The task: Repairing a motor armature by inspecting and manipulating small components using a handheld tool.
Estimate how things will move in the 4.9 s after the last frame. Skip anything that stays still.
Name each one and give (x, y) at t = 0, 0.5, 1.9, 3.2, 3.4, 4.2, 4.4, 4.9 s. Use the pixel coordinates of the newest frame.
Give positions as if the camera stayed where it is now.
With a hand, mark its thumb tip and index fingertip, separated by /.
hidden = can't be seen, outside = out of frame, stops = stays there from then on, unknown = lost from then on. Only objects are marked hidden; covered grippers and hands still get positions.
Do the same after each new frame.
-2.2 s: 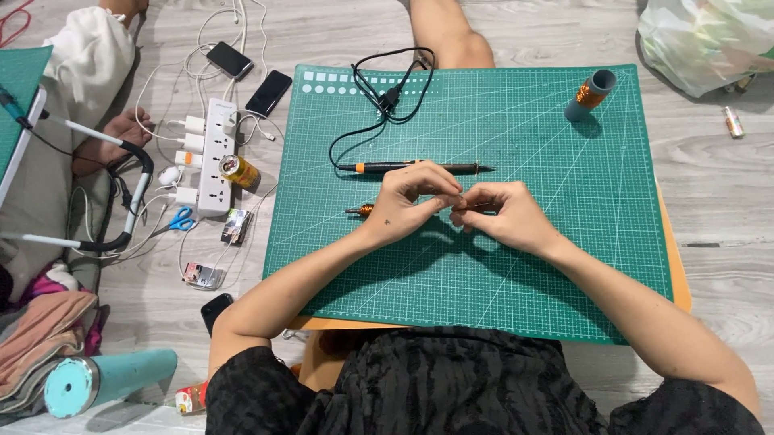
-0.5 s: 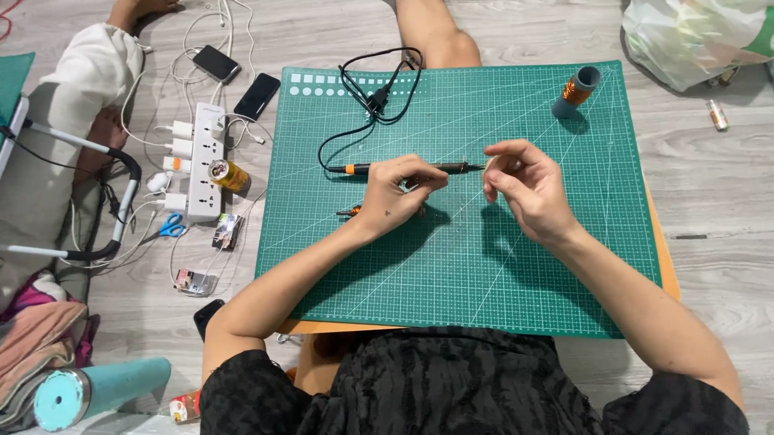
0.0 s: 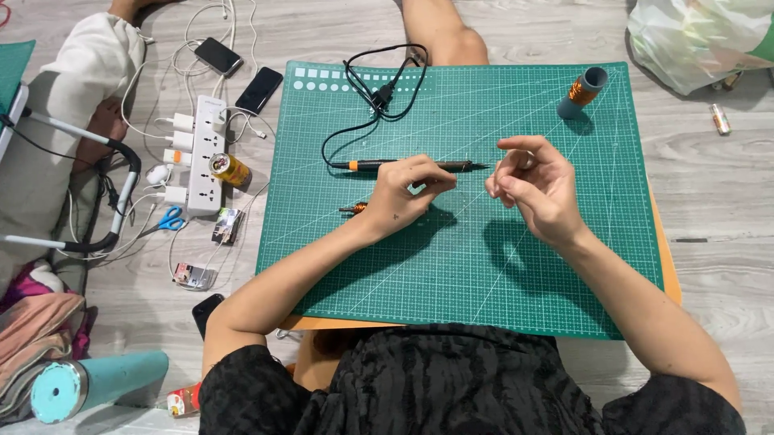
thin copper wire: (472, 184) (444, 164) (458, 166) (460, 180) (469, 179) (445, 180) (447, 190) (443, 191)
left hand: (451, 178)/(456, 181) (438, 160)/(441, 158) (439, 168)/(448, 158) (448, 174)/(449, 172) (457, 183)/(456, 186) (445, 179)/(446, 180) (451, 183)/(451, 180) (447, 174)/(448, 175)
right hand: (505, 180)/(503, 145) (450, 208)/(469, 143) (478, 172)/(470, 171) (479, 178)/(469, 176) (488, 168)/(481, 167) (468, 184)/(453, 183) (465, 191)/(448, 192) (455, 203)/(443, 202)

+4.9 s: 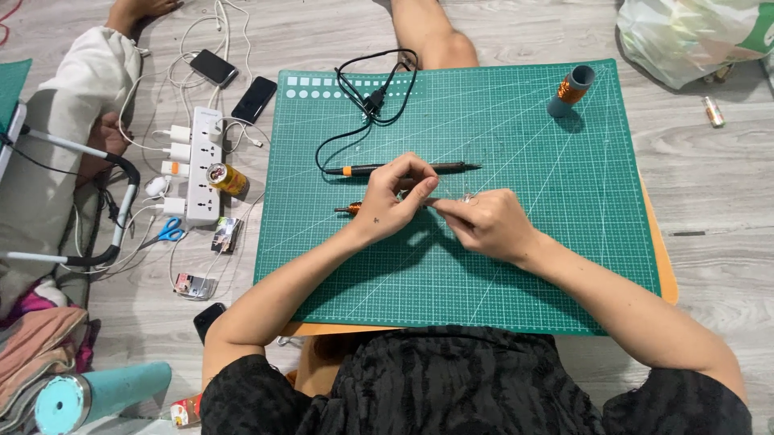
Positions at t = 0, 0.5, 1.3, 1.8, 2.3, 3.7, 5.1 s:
thin copper wire: (434, 195) (443, 179) (473, 138) (477, 135) (426, 170) (440, 173) (442, 185)
left hand: (437, 178)/(438, 178) (428, 164)/(433, 165) (418, 160)/(422, 161) (397, 156)/(399, 157) (415, 165)/(417, 171) (412, 170)/(412, 176) (420, 171)/(410, 177)
right hand: (447, 205)/(435, 204) (474, 182)/(455, 185) (543, 125)/(526, 117) (569, 131)/(564, 122) (481, 183)/(454, 150) (472, 178)/(458, 177) (465, 199)/(457, 196)

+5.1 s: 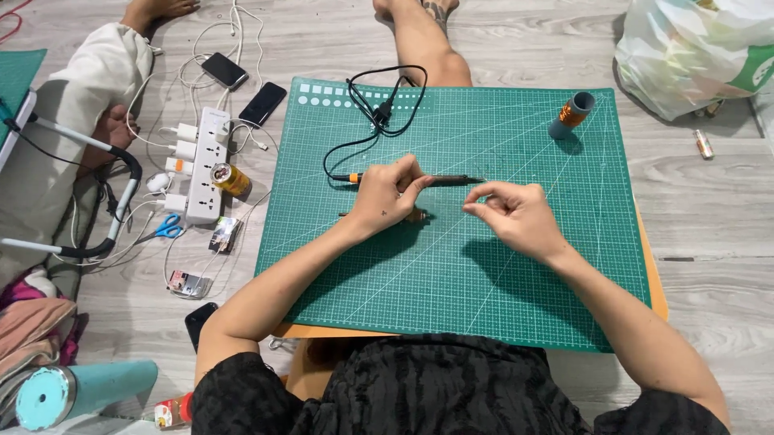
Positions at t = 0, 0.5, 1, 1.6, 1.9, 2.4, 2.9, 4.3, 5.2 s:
thin copper wire: (450, 193) (478, 174) (489, 171) (458, 178) (454, 185) (466, 180) (446, 164) (443, 117) (460, 168)
left hand: (429, 179)/(419, 185) (437, 184)/(433, 181) (421, 176)/(440, 152) (436, 190)/(452, 170) (436, 192)/(442, 183) (450, 198)/(457, 175) (577, 287)/(618, 342) (471, 337)/(522, 296) (484, 302)/(486, 295)
right hand: (472, 208)/(465, 205) (502, 169)/(500, 167) (499, 171)/(500, 170) (468, 189)/(461, 178) (479, 184)/(474, 179) (479, 180)/(478, 181) (451, 154)/(452, 164) (446, 116)/(451, 114) (448, 167)/(442, 156)

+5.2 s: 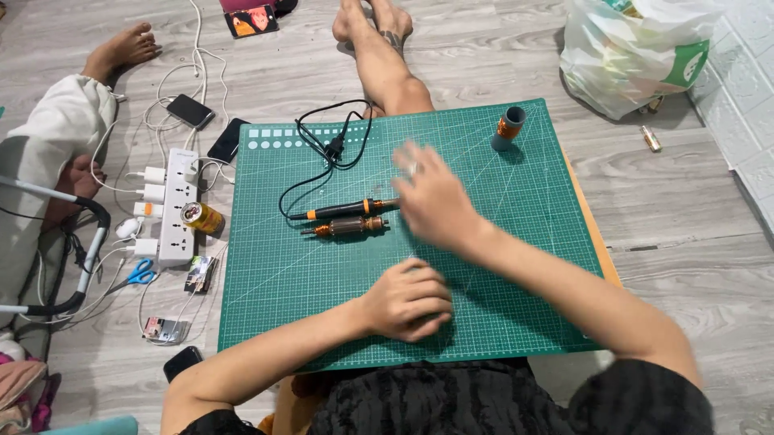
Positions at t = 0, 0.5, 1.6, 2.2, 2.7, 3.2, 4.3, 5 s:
thin copper wire: (415, 190) (428, 227) (435, 199) (435, 204) (405, 202) (400, 205) (405, 202) (406, 201)
left hand: (448, 319)/(451, 311) (421, 239)/(421, 225) (377, 198)/(378, 195) (383, 197)/(385, 188) (387, 209)/(392, 201) (387, 208)/(390, 207) (396, 213)/(394, 192) (397, 212)/(396, 195)
right hand: (401, 191)/(394, 181) (436, 228)/(435, 220) (513, 171)/(519, 143) (502, 193)/(499, 197) (426, 202)/(413, 191) (408, 216)/(413, 191) (420, 205)/(416, 202) (414, 210)/(413, 209)

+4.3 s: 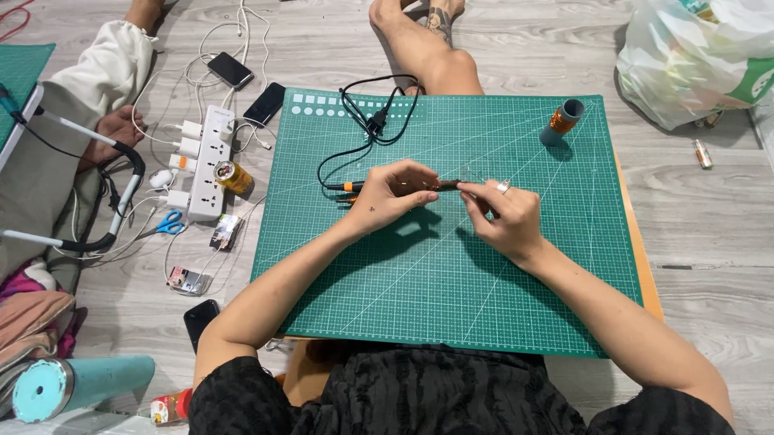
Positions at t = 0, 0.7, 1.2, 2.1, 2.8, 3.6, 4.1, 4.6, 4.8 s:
left hand: (437, 195)/(439, 174) (439, 195)/(441, 177) (441, 197)/(444, 181) (440, 198)/(441, 175) (446, 202)/(444, 174) (436, 192)/(438, 185) stops
right hand: (464, 190)/(460, 187) (458, 195)/(456, 194) (460, 190)/(475, 151) (452, 192)/(452, 193) (450, 192)/(449, 189) stops

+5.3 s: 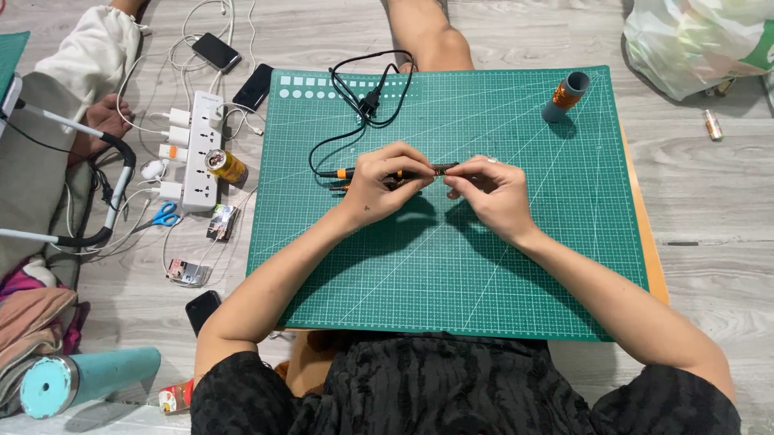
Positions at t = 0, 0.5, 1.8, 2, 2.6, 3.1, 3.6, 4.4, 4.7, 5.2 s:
left hand: (429, 175)/(433, 174) (433, 183)/(436, 176) (440, 171)/(437, 177) (432, 170)/(433, 176) (427, 168)/(425, 172) (436, 173)/(438, 167) (431, 173)/(442, 176) (437, 181)/(432, 177) (445, 175)/(438, 179) (434, 171)/(429, 177)
right hand: (449, 177)/(448, 170) (445, 181)/(441, 176) (449, 180)/(445, 179) (451, 175)/(448, 172) (461, 164)/(456, 161) (449, 185)/(445, 175) (453, 179)/(447, 179) (457, 178)/(456, 180) (454, 184)/(451, 185) (464, 176)/(462, 176)

